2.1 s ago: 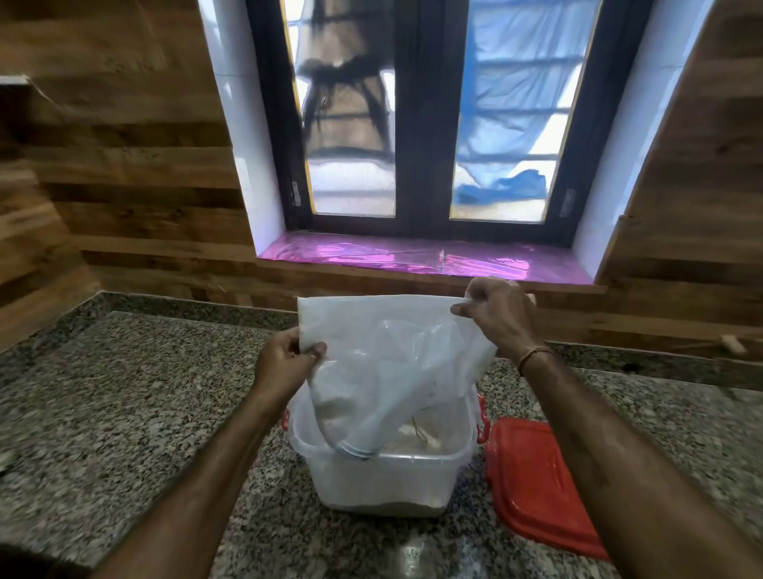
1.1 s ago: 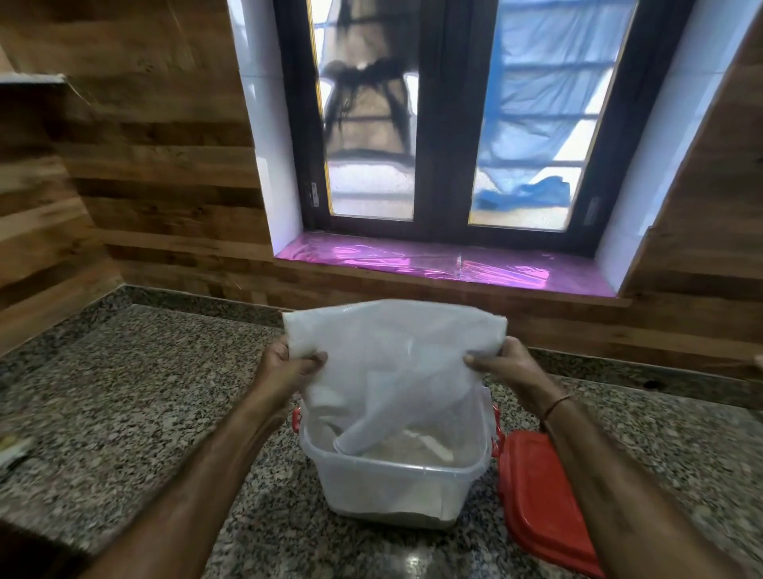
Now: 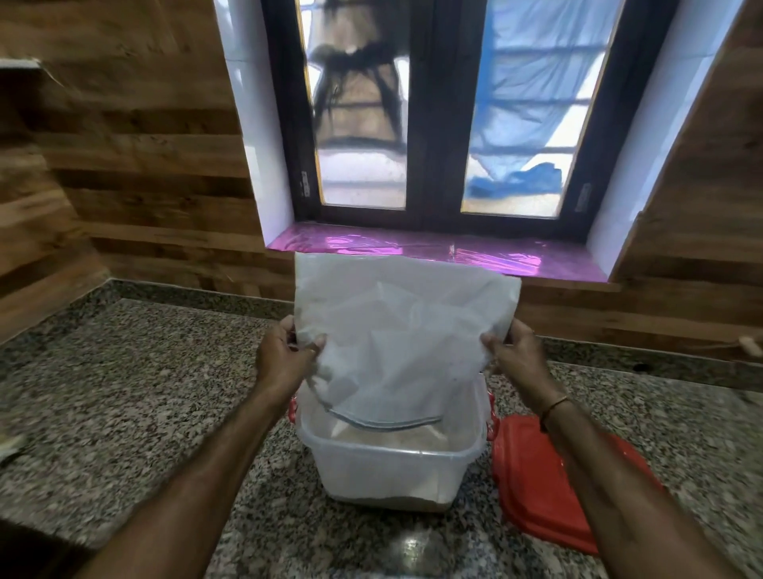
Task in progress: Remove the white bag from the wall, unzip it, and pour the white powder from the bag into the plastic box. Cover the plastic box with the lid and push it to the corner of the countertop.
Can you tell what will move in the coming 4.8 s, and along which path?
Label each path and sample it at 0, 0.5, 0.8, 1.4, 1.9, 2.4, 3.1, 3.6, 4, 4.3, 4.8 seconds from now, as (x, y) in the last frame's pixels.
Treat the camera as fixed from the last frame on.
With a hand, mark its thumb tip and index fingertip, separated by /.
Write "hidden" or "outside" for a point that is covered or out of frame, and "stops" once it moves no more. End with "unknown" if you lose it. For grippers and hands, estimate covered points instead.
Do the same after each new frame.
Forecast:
white zipper bag: (399, 337) (391, 326) (385, 308) (392, 323) (386, 326) (365, 309) (202, 386) (212, 426) (199, 424) stops
left hand: (323, 343)/(317, 324) (306, 348)/(308, 345) (307, 344)/(315, 338) (307, 331)/(312, 327) (310, 358)/(313, 339) (272, 327)/(268, 324) (113, 397)/(119, 394) (120, 457)/(112, 448) (152, 401)/(134, 387) (216, 340)/(199, 323) (456, 367)/(424, 328)
right hand: (479, 336)/(479, 326) (464, 339)/(461, 327) (460, 314)/(462, 299) (471, 332)/(472, 333) (469, 324)/(467, 320) (438, 294)/(436, 299) (263, 364)/(263, 361) (266, 438)/(266, 438) (243, 388)/(270, 375) (249, 329)/(270, 318) (508, 368)/(526, 360)

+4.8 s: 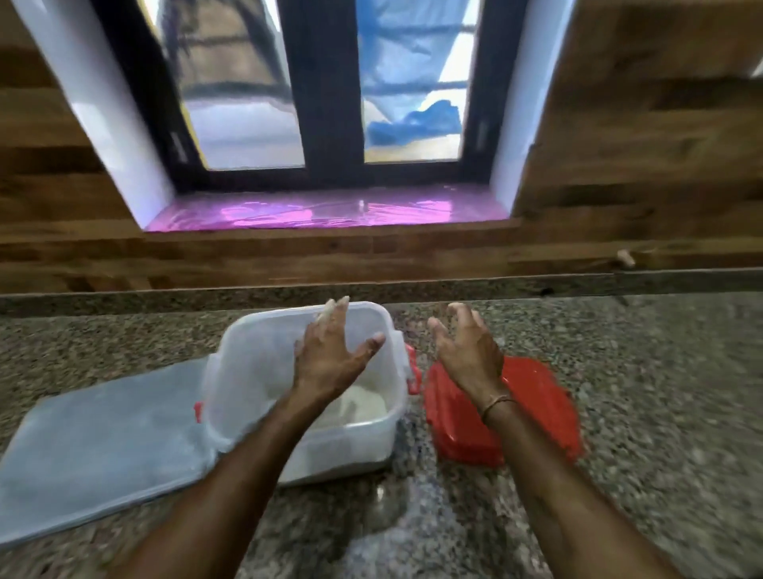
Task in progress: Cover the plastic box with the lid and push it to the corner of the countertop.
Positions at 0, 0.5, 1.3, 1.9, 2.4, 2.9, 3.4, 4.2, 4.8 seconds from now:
clear plastic box: (304, 400) (304, 400) (304, 400) (304, 400) (304, 400) (304, 400) (342, 440) (357, 433) (449, 333)
red plastic lid: (507, 408) (495, 410) (495, 402) (409, 317) (343, 350) (347, 355) (345, 357) (354, 348) (455, 265)
left hand: (380, 331)/(343, 295) (466, 360)/(410, 309) (466, 352)/(422, 307) (361, 291)/(325, 284) (283, 329)/(269, 339) (282, 335)/(269, 337) (280, 337)/(243, 340) (295, 324)/(280, 347) (419, 244)/(392, 269)
right hand: (432, 321)/(449, 309) (516, 404)/(554, 395) (551, 383)/(561, 378) (477, 302)/(480, 298) (392, 326)/(408, 334) (396, 332)/(416, 336) (392, 334)/(433, 351) (404, 325)/(421, 340) (500, 243)/(506, 267)

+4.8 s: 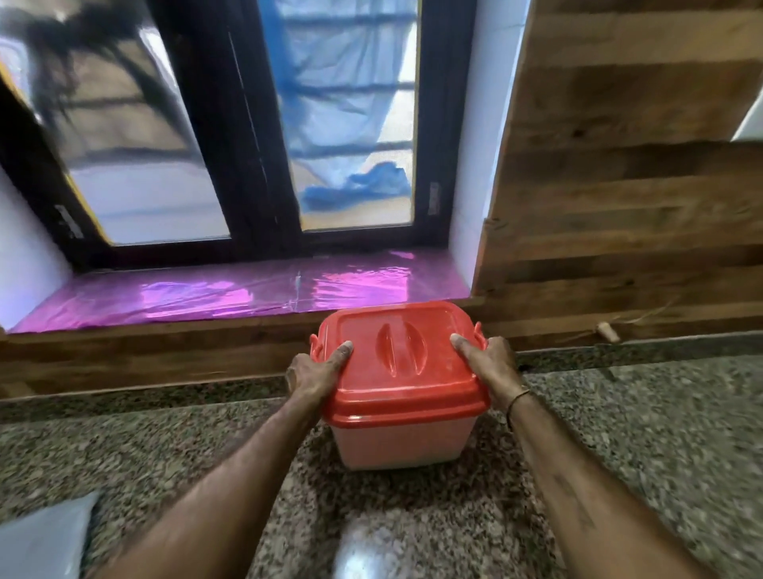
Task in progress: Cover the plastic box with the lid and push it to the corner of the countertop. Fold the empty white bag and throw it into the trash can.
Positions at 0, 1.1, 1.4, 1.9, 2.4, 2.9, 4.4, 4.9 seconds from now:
white zipper bag: (42, 543) (42, 543) outside outside outside outside outside outside
clear plastic box: (401, 437) (426, 399) stops
left hand: (351, 341)/(323, 366) (40, 572)/outside outside outside outside outside outside outside
right hand: (451, 335)/(462, 355) (160, 553)/(202, 508) outside outside outside outside outside outside

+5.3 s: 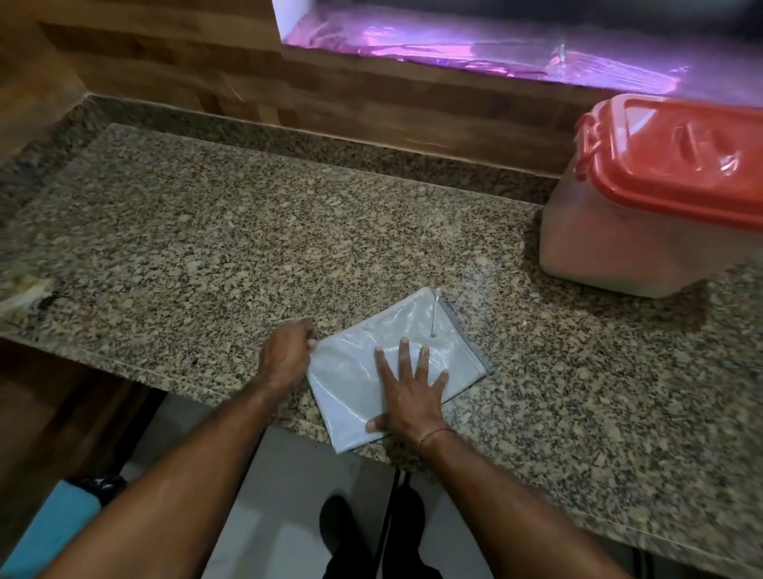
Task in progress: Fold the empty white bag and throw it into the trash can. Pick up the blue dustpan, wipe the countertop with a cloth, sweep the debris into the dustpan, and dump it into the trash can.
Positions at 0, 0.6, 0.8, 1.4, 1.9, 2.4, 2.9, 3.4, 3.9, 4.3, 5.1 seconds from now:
white zipper bag: (391, 364) (399, 358) (402, 356) (335, 348) (112, 463) outside outside outside outside (37, 563) (67, 527)
blue dustpan: (50, 528) (50, 528) (50, 528) (50, 528) (50, 528) (50, 528) (50, 528) (50, 528) (79, 513) (126, 485) (103, 480)
left hand: (310, 342)/(314, 346) (369, 381)/(354, 371) (364, 379)/(358, 377) (294, 348)/(290, 347) (38, 522)/(39, 519) outside outside outside outside outside outside
right hand: (368, 427)/(381, 346) (431, 365)/(432, 367) (446, 360)/(441, 358) (384, 330)/(383, 337) (124, 461)/(149, 477) outside outside (27, 575)/(71, 544) (91, 554)/(92, 552) (137, 509)/(139, 507) (90, 543)/(105, 541)

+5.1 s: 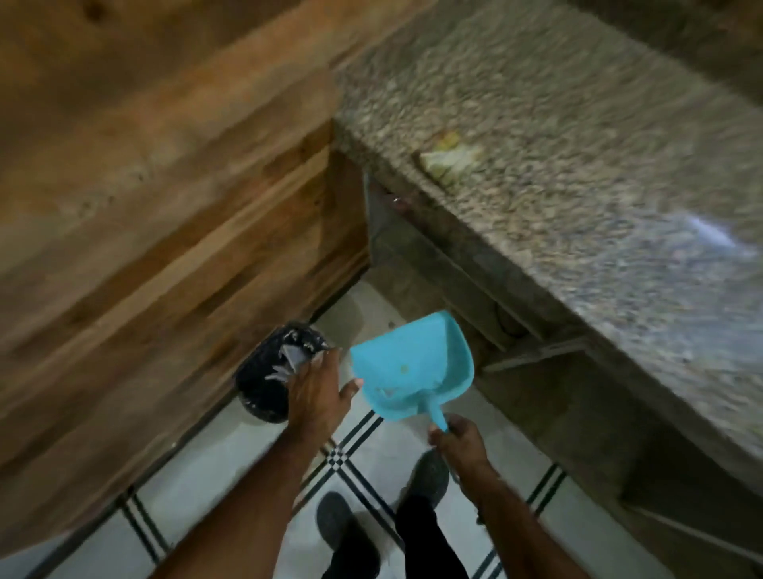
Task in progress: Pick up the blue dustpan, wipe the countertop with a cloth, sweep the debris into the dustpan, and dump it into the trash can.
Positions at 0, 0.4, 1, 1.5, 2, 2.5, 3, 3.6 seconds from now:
blue dustpan: (412, 364) (504, 354) (512, 333) (543, 371) (661, 478) outside outside outside
small yellowish cloth: (449, 159) (449, 159) (460, 141) (556, 206) (594, 227) (695, 293) outside outside
left hand: (360, 380)/(337, 350) (486, 295)/(458, 257) (481, 179)/(481, 147) (561, 231)/(567, 198) (600, 254)/(599, 235) (710, 322)/(689, 310) outside outside
right hand: (428, 429)/(435, 433) (533, 423)/(526, 425) (539, 391)/(531, 400) (561, 449)/(552, 459) (661, 573)/(645, 574) outside outside outside

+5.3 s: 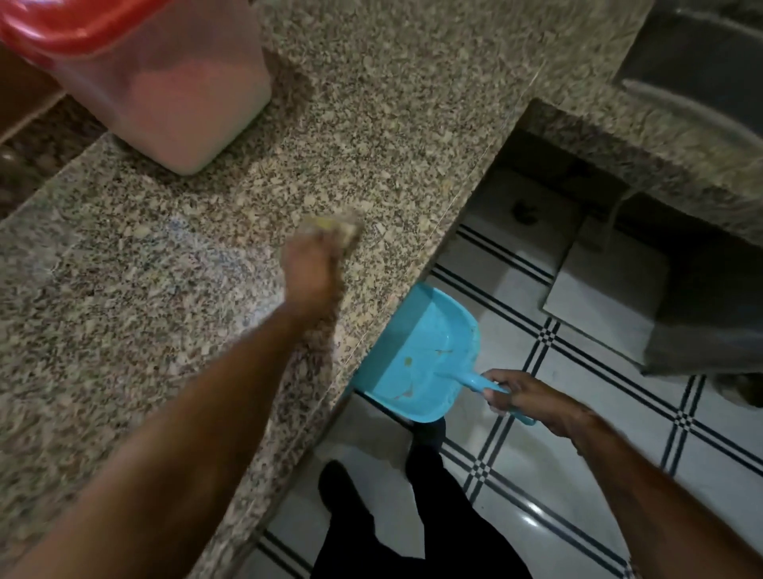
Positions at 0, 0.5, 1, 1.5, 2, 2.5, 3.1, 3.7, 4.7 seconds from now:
blue dustpan: (423, 355) (441, 331) (462, 327) (435, 356) (421, 377) (396, 404) (407, 387) (405, 381) (406, 380)
small yellowish cloth: (336, 229) (375, 191) (400, 166) (345, 334) (161, 473) (307, 336) (343, 327) (373, 371) (362, 331)
left hand: (339, 229)/(336, 236) (382, 187)/(371, 198) (404, 176)/(405, 162) (344, 350)/(357, 331) (167, 500)/(161, 487) (310, 353)/(307, 338) (352, 342)/(344, 323) (371, 387)/(373, 387) (365, 334)/(362, 333)
right hand: (480, 393)/(476, 394) (507, 359)/(498, 361) (524, 359)/(515, 358) (499, 396)/(491, 392) (487, 428)/(480, 426) (465, 441)/(465, 438) (481, 399)/(477, 400) (454, 403)/(449, 405) (463, 389)/(459, 384)

